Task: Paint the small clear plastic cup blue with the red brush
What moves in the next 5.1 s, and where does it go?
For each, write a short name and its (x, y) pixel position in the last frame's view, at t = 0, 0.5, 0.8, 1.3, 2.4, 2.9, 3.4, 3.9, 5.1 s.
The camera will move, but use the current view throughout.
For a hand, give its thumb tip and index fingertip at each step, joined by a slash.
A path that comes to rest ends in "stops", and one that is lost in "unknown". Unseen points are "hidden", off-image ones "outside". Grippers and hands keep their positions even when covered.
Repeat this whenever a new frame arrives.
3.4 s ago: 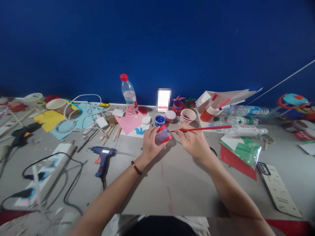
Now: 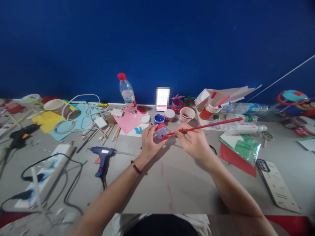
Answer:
small clear plastic cup with red bands: (162, 132) (160, 132) (161, 132) (160, 132) (162, 133) (161, 133) (162, 133) (164, 133) (169, 137)
long red paintbrush: (204, 127) (207, 120) (207, 119) (206, 124) (205, 126) (207, 121) (207, 122) (219, 138) (180, 142)
left hand: (165, 138)/(158, 126) (164, 138)/(155, 126) (164, 138)/(156, 126) (164, 138)/(155, 126) (165, 139)/(157, 126) (165, 139)/(156, 126) (165, 139)/(156, 126) (165, 140)/(158, 126) (169, 146)/(161, 127)
right hand: (176, 132)/(177, 137) (182, 125)/(182, 131) (184, 124)/(183, 129) (179, 129)/(178, 134) (179, 129)/(178, 135) (182, 126)/(182, 131) (182, 127)/(182, 132) (189, 122)/(183, 121) (176, 141)/(170, 130)

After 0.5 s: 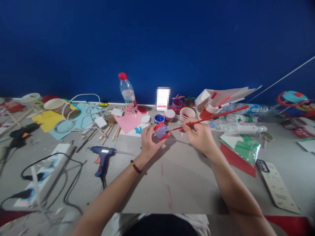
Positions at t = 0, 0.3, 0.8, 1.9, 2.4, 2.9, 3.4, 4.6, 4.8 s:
small clear plastic cup with red bands: (161, 132) (162, 132) (161, 131) (162, 132) (162, 132) (163, 132) (165, 133) (169, 136) (170, 136)
long red paintbrush: (208, 119) (208, 118) (206, 123) (206, 126) (208, 120) (207, 121) (220, 137) (181, 142) (179, 143)
left hand: (165, 138)/(156, 125) (165, 138)/(156, 126) (164, 137)/(156, 125) (166, 138)/(157, 126) (165, 138)/(157, 126) (165, 138)/(157, 126) (166, 139)/(158, 126) (170, 146)/(162, 126) (169, 145)/(163, 127)
right hand: (183, 125)/(183, 130) (184, 124)/(184, 128) (179, 128)/(179, 133) (180, 129)/(179, 134) (183, 126)/(183, 131) (183, 126)/(183, 132) (190, 122)/(184, 120) (177, 140)/(171, 129) (177, 139)/(170, 132)

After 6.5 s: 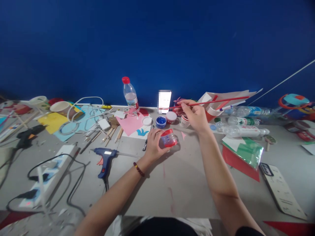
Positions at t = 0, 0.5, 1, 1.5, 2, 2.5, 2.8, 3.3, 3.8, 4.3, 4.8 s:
long red paintbrush: (207, 103) (186, 112) (179, 114) (177, 115) (176, 115) (176, 116) (178, 116) stops
right hand: (181, 103)/(177, 105) (172, 114)/(169, 118) (169, 117)/(166, 120) (168, 118)/(165, 121) (168, 118)/(165, 122) (168, 118)/(165, 120) stops

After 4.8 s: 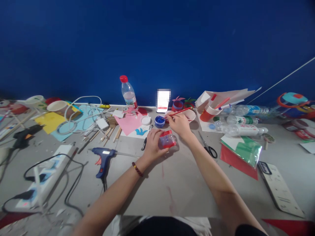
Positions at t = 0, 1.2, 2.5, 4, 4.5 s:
long red paintbrush: (177, 113) (181, 111) (188, 108) (195, 123) (200, 122)
right hand: (168, 115)/(165, 117) (169, 114)/(166, 117) (173, 111)/(169, 116) (184, 124)/(185, 128) (184, 123)/(185, 128)

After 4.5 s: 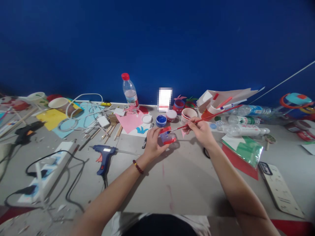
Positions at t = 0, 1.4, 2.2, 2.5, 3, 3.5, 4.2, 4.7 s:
long red paintbrush: (203, 119) (208, 136) (215, 124) (214, 123) (217, 133) (216, 125) (220, 133) (216, 123)
right hand: (187, 121)/(187, 125) (179, 135)/(178, 139) (187, 127)/(185, 133) (187, 126)/(187, 131) (181, 133)/(180, 138) (187, 127)/(186, 133) (183, 134)/(182, 138) (188, 127)/(187, 133)

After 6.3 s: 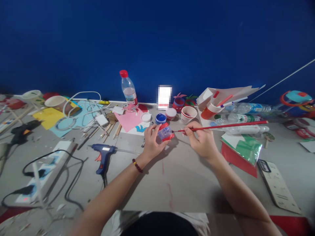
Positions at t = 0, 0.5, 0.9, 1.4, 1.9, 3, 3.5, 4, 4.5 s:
long red paintbrush: (219, 127) (210, 136) (214, 133) (211, 136) (208, 133) (217, 133) (211, 134) (206, 136) (208, 132)
right hand: (186, 128)/(185, 133) (177, 136)/(175, 141) (182, 132)/(181, 138) (177, 137)/(175, 142) (179, 133)/(178, 139) (182, 133)/(180, 137) (181, 132)/(179, 137) (176, 134)/(174, 138) (178, 134)/(176, 137)

